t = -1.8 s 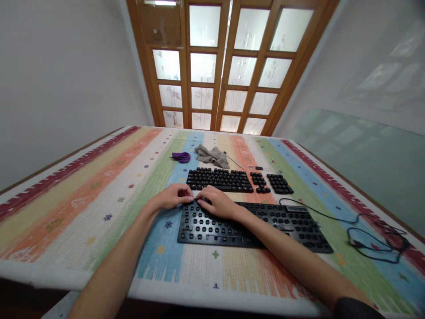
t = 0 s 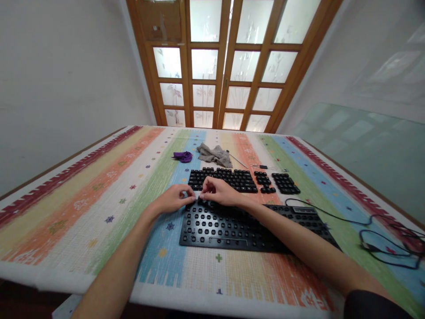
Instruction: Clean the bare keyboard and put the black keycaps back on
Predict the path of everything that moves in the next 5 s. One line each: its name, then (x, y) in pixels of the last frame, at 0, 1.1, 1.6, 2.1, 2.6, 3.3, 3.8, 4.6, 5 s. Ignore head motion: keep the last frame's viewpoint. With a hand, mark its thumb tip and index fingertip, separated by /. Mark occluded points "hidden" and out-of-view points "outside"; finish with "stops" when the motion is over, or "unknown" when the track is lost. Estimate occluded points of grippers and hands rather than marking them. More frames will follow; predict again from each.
right hand: (200, 198)/(205, 192) (203, 203)/(204, 201) (205, 204)/(204, 202) (204, 205)/(202, 205) (203, 205)/(203, 204) (202, 205)/(205, 204) (203, 205)/(203, 203) (202, 205)/(204, 207) (203, 205)/(205, 208)

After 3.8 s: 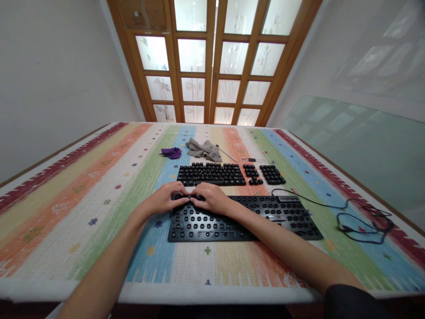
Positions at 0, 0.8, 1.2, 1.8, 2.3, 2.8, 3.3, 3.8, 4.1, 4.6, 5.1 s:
right hand: (191, 200)/(192, 198) (190, 201)/(193, 203) (191, 200)/(194, 203) (191, 201)/(194, 204) (191, 201)/(189, 202) (192, 200)/(190, 197) (198, 173)/(195, 174) (194, 164)/(192, 166) (195, 163)/(192, 165) (194, 164)/(192, 158) (193, 162)/(194, 154)

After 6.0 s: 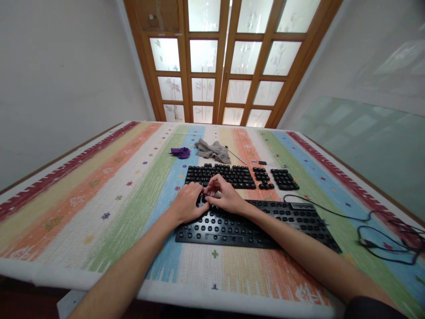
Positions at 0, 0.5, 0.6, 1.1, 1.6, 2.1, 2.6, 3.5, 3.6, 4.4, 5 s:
left hand: (207, 202)/(205, 197) (202, 194)/(204, 197) (202, 191)/(204, 197) (205, 193)/(204, 198) stops
right hand: (206, 200)/(210, 187) (206, 201)/(205, 195) (206, 201)/(205, 195) (206, 201)/(204, 196) (206, 202)/(203, 196) (206, 201)/(203, 195) (208, 200)/(203, 195) (207, 200)/(202, 198) (207, 200)/(202, 198) (210, 169)/(208, 169) (207, 164)/(205, 166)

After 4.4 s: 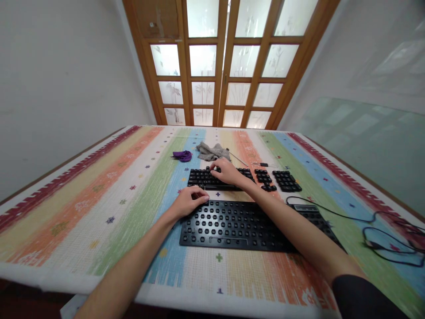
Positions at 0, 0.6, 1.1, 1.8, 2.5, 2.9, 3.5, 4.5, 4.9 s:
black keycap: (210, 168) (208, 168) (207, 166) (212, 173) (211, 198) (211, 202) stops
right hand: (212, 172)/(210, 172) (209, 167)/(207, 169) (208, 166)/(206, 165) (213, 176)/(212, 174) (214, 200)/(212, 197) (213, 205)/(212, 200) stops

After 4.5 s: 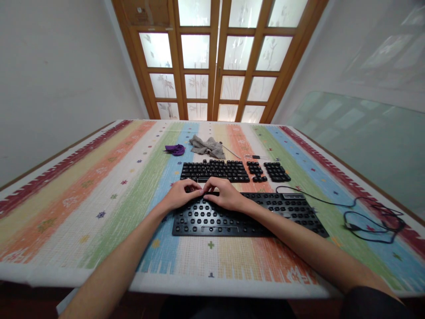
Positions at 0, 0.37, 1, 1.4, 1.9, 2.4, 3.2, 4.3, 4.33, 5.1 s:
left hand: (204, 191)/(202, 191) (203, 192)/(202, 192) (204, 192)/(202, 193) (204, 192)/(202, 193) (204, 192)/(203, 193) (204, 193)/(202, 193) (218, 208)/(214, 192) (215, 213)/(215, 190) stops
right hand: (205, 197)/(205, 194) (205, 195)/(204, 192) (205, 195)/(205, 193) (205, 195)/(206, 193) (205, 195)/(206, 194) (206, 196)/(205, 195) (209, 168)/(207, 169) (207, 160)/(204, 161) (207, 160)/(204, 161) (211, 163)/(209, 164)

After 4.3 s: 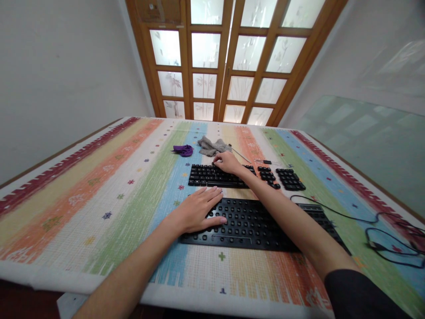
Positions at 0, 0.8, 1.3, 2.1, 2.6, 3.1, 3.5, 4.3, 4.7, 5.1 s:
black keycap: (214, 163) (220, 167) (226, 196) (221, 199) (220, 198) (221, 200) (227, 196) (227, 195) (226, 195) hidden
left hand: (226, 222)/(225, 195) (225, 224)/(227, 193) (223, 213)/(223, 191) (222, 209)/(222, 191) (220, 200)/(223, 194) (220, 202)/(221, 197) (230, 220)/(227, 192) (233, 228)/(226, 192) stops
right hand: (216, 163)/(213, 164) (222, 167)/(219, 168) (229, 195)/(227, 195) (223, 202)/(220, 198) (221, 201)/(221, 197) (225, 201)/(221, 196) (234, 196)/(224, 194) (234, 195)/(226, 192) (233, 195)/(225, 194) (234, 179)/(225, 177)

